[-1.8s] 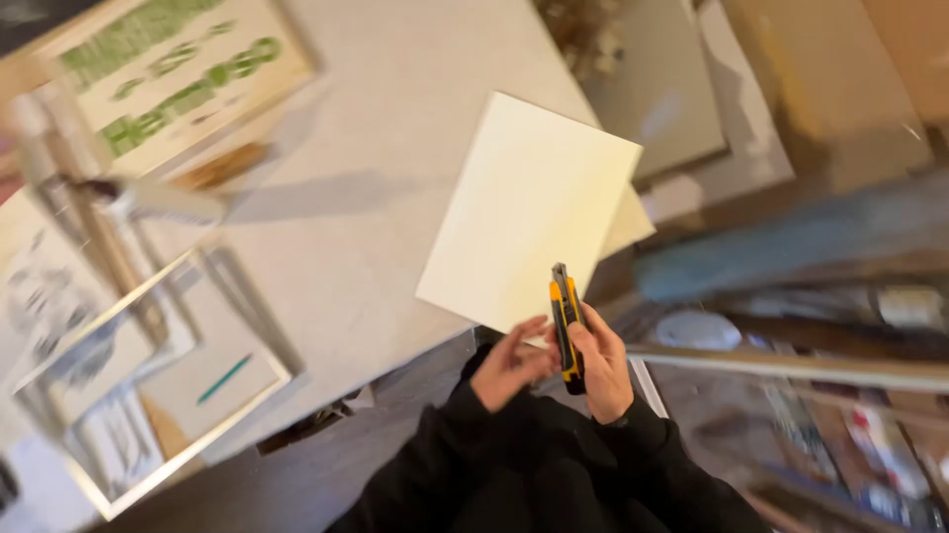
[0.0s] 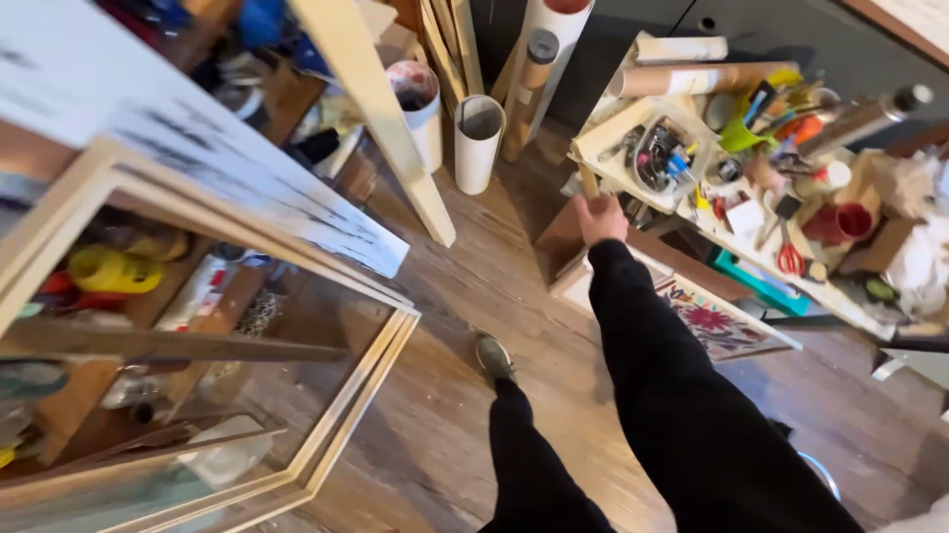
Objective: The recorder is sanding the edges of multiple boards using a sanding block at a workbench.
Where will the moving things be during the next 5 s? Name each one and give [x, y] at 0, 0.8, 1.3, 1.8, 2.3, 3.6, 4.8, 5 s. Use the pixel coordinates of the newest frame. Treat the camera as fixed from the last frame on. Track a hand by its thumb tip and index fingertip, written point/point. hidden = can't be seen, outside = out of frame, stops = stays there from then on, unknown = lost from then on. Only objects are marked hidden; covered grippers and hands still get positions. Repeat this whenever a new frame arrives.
long yellow sanding block: [592, 190] [568, 161] outside outside outside outside outside outside
right hand: [578, 198]/[597, 203] [578, 136]/[596, 127] outside outside outside outside outside outside

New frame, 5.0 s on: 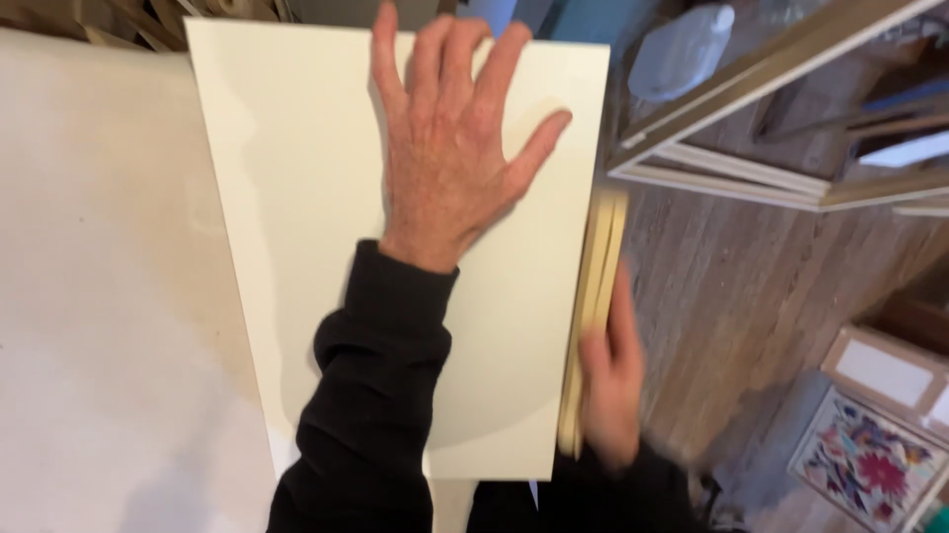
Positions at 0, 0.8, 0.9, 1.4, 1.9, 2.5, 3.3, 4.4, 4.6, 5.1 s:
long yellow sanding block: [592, 321] [590, 344] [618, 200] [628, 167] [604, 261] [595, 313] [586, 338] [611, 211] [587, 367] [596, 271]
right hand: [589, 304]/[618, 241] [589, 322]/[618, 263] [607, 234]/[643, 170] [612, 215]/[646, 149] [599, 285]/[631, 224] [594, 301]/[623, 243] [589, 312]/[617, 253] [604, 241]/[636, 180] [586, 336]/[614, 276] [599, 278]/[628, 218]

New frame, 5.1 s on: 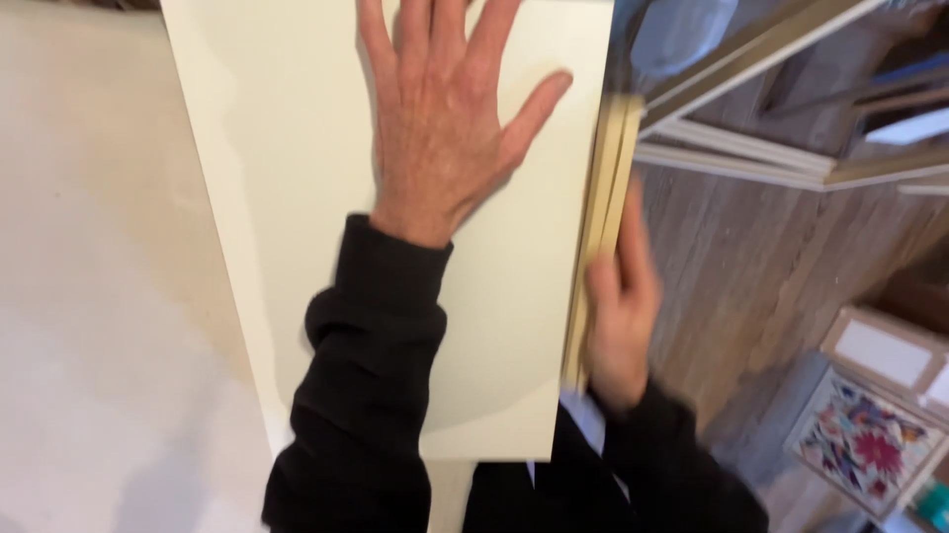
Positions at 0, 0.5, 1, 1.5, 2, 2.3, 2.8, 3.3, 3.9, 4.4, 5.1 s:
long yellow sanding block: [602, 241] [630, 157] [591, 304] [584, 352] [603, 218] [579, 336] [612, 182] [607, 182] [584, 315] [613, 172] [591, 297]
left hand: [570, 76]/outside [572, 74]/outside [574, 62]/outside [574, 60]/outside [567, 68]/outside [562, 65]/outside [565, 67]/outside [565, 67]/outside [563, 65]/outside [566, 66]/outside [565, 53]/outside
right hand: [605, 248]/[637, 185] [613, 225]/[646, 155] [589, 310]/[619, 250] [584, 332]/[613, 269] [596, 243]/[626, 180] [578, 323]/[605, 262] [598, 222]/[632, 156] [596, 229]/[626, 162] [587, 298]/[614, 237] [597, 220]/[631, 153] [591, 286]/[619, 226]

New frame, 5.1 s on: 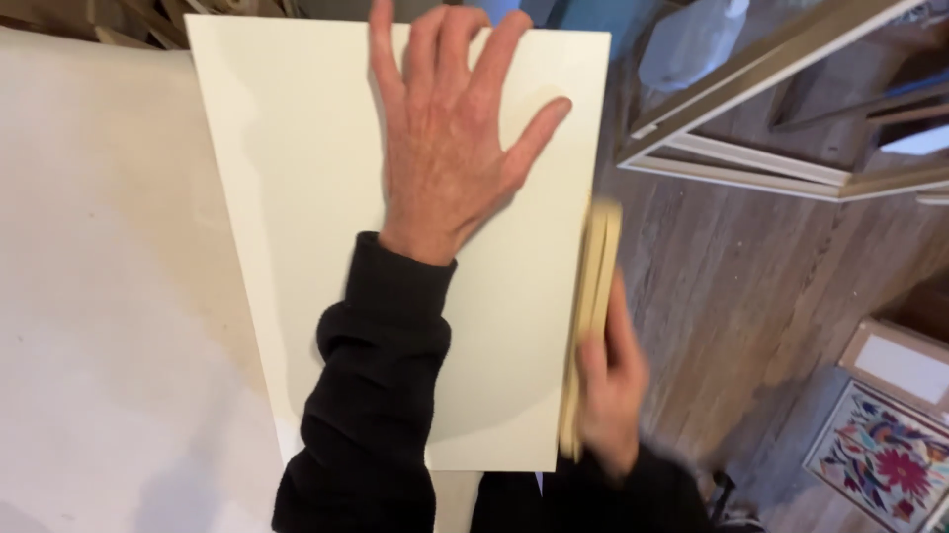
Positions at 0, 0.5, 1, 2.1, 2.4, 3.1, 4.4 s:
long yellow sanding block: [590, 326] [618, 158] [618, 180] [615, 173] [591, 316] [586, 355] [587, 377]
white rectangular board: [408, 259] [404, 285] [409, 271] [403, 278] [400, 265] [403, 276] [405, 265]
right hand: [590, 315]/[616, 260] [607, 210]/[644, 132] [600, 242]/[640, 168] [601, 226]/[639, 152] [585, 308]/[618, 242] [582, 323]/[616, 254] [578, 363]/[609, 298]

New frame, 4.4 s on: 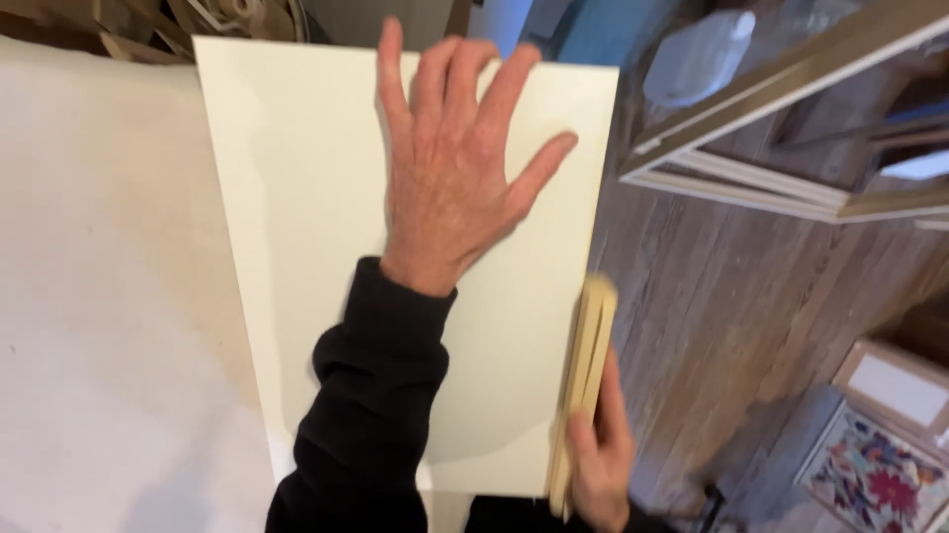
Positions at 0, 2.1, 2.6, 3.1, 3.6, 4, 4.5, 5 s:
long yellow sanding block: [583, 394] [595, 327] [636, 143] [641, 160] [604, 340] [606, 311] [595, 415] [609, 314]
white rectangular board: [408, 281] [395, 279] [403, 289] [408, 271] [403, 276] [398, 273] [407, 285] [443, 266]
left hand: [564, 146]/[517, 67] [569, 128]/[513, 34] [572, 120]/[529, 24] [580, 118]/[534, 31] [577, 119]/[533, 25] [578, 117]/[530, 27] [579, 120]/[531, 28] [595, 123]/[558, 29]
right hand: [575, 380]/[607, 316] [588, 337]/[626, 270] [621, 203]/[660, 126] [617, 226]/[665, 148] [599, 335]/[640, 262] [598, 328]/[635, 260] [577, 395]/[616, 329] [601, 317]/[640, 241]

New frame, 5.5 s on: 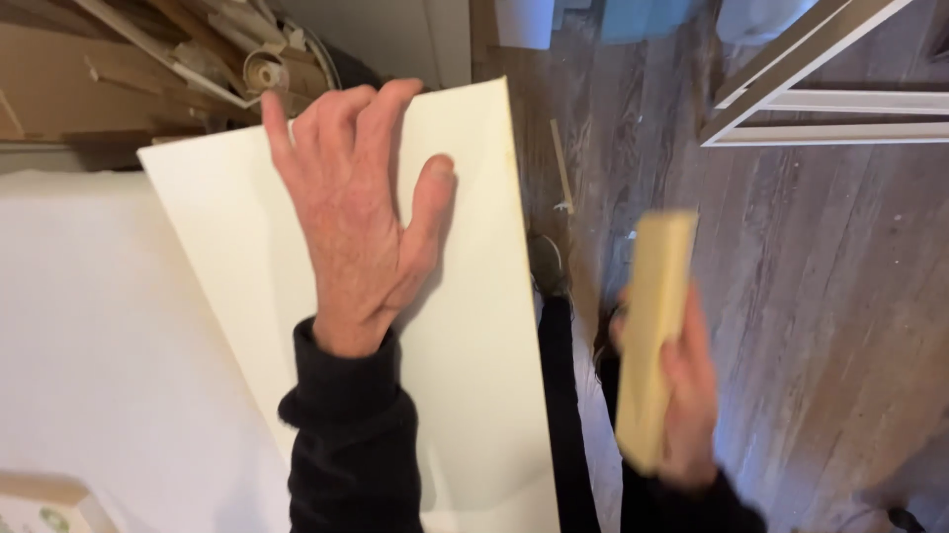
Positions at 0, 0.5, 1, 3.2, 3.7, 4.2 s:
long yellow sanding block: [654, 341] [576, 389] [579, 378] [583, 441] [571, 315] [556, 392]
white rectangular board: [385, 329] [382, 345] [381, 344] hidden hidden [344, 347]
left hand: [455, 170]/[410, 108] [489, 193]/[404, 114] [515, 205]/[415, 118] unknown
right hand: [668, 341]/[667, 280] [601, 384]/[587, 319] [602, 377]/[579, 311] [583, 452]/[602, 372] [556, 382]/[604, 289] [542, 407]/[584, 329]

